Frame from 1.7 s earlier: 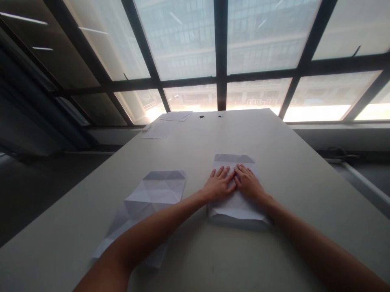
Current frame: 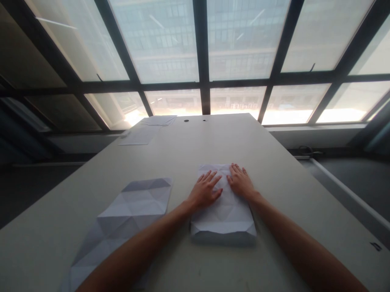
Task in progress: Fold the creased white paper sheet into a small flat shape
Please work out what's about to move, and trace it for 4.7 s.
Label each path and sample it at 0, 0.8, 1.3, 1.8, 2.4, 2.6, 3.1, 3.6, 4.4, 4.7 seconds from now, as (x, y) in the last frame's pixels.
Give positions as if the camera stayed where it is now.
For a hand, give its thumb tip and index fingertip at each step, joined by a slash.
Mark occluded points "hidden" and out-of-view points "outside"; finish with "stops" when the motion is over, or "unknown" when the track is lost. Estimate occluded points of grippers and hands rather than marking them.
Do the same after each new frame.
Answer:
creased white paper sheet: (224, 199) (223, 183) (220, 182) (222, 181) (220, 179) (221, 180) (219, 181) (220, 176) stops
left hand: (220, 190)/(222, 176) (222, 191)/(221, 176) (219, 186)/(220, 174) (219, 186)/(220, 174) (218, 185)/(220, 174) (218, 185)/(220, 174) (216, 184)/(219, 174) (221, 188)/(224, 176) (217, 180)/(218, 173) (217, 183)/(218, 172)
right hand: (229, 175)/(230, 165) (226, 176)/(226, 167) (221, 180)/(218, 169) (224, 177)/(226, 167) (221, 179)/(221, 170) (222, 179)/(223, 169) (220, 181)/(222, 171) (222, 181)/(221, 171) (219, 181)/(216, 171) (219, 181)/(219, 169)

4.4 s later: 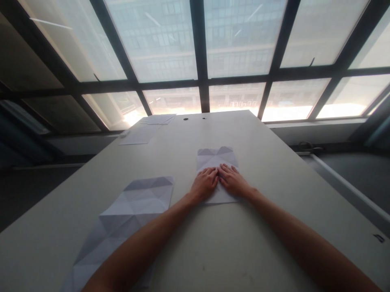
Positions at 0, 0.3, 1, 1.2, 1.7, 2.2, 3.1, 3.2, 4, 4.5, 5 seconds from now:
creased white paper sheet: (218, 174) (219, 174) (219, 174) (219, 174) (222, 175) (220, 174) (222, 174) (221, 174) (222, 176) (222, 190) (222, 191)
right hand: (221, 178)/(217, 168) (221, 177)/(221, 166) (222, 176)/(218, 166) (221, 178)/(218, 167) (235, 167)/(237, 160) (220, 178)/(220, 167) (230, 168)/(230, 159) (225, 173)/(223, 163) (234, 169)/(236, 161) (229, 173)/(225, 169) (234, 169)/(234, 161)

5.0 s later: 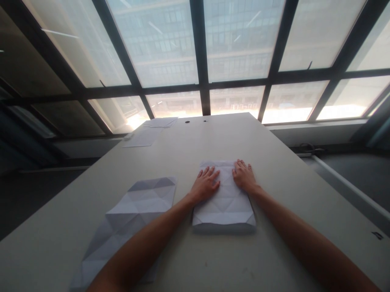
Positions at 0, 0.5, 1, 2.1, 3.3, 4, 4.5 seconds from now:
right hand: (234, 169)/(235, 162) (226, 174)/(223, 166) (225, 175)/(223, 166) (232, 168)/(228, 161) (228, 172)/(230, 164) (226, 174)/(225, 166) (227, 173)/(225, 167)

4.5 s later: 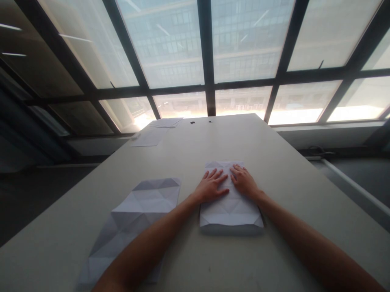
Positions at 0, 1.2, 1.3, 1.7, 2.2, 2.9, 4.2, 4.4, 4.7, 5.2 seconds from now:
creased white paper sheet: (229, 194) (228, 185) (228, 185) (230, 182) (225, 173) (226, 178) (228, 190) stops
left hand: (229, 191)/(228, 175) (223, 182)/(224, 173) (222, 181)/(224, 175) (219, 175)/(220, 175) (208, 165)/(207, 173) (218, 177)/(219, 163) (229, 189)/(229, 175) (230, 189)/(229, 175) (231, 191)/(228, 176) (228, 186)/(229, 173)
right hand: (232, 176)/(230, 169) (234, 183)/(231, 173) (235, 181)/(231, 176) (239, 172)/(239, 175) (240, 169)/(237, 170) (240, 173)/(240, 161) (229, 186)/(225, 174) (230, 183)/(231, 171) (239, 176)/(243, 165) (229, 183)/(228, 172)

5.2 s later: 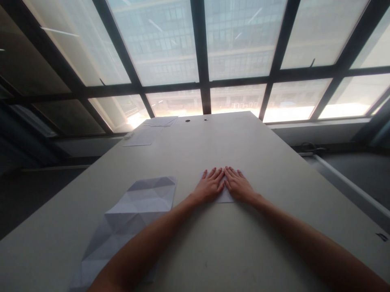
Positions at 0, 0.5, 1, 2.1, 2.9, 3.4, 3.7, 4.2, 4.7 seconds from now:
left hand: (224, 183)/(225, 171) (220, 177)/(219, 165) (226, 184)/(226, 171) stops
right hand: (225, 180)/(224, 170) (230, 176)/(232, 166) (226, 181)/(225, 170) (233, 176)/(236, 164) (229, 177)/(230, 167) (229, 178)/(230, 167) (228, 178)/(227, 168) (227, 179)/(228, 168) (230, 178)/(231, 167)

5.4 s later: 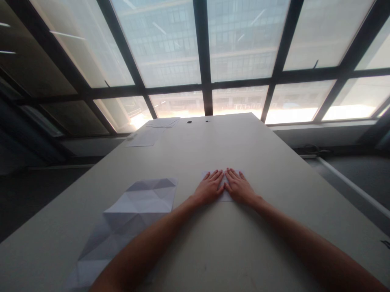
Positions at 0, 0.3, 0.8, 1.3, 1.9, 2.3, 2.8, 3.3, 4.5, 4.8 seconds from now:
creased white paper sheet: (225, 186) (227, 185) (227, 184) (222, 179) (224, 182) (227, 178) (227, 178) (225, 178) (222, 187) (227, 188)
left hand: (225, 186)/(225, 173) (224, 186)/(224, 173) (223, 186)/(223, 173) (218, 180)/(215, 170) (219, 183)/(221, 179) (223, 186)/(224, 175) (222, 186)/(223, 175) (212, 177)/(214, 166) (222, 183)/(223, 176) (225, 188)/(227, 176)
right hand: (226, 184)/(225, 172) (231, 179)/(234, 168) (235, 178)/(233, 166) (230, 181)/(227, 170) (237, 174)/(236, 167) (241, 169)/(240, 161) (236, 169)/(241, 156) (235, 175)/(226, 166) (225, 186)/(220, 174) (230, 178)/(227, 167)

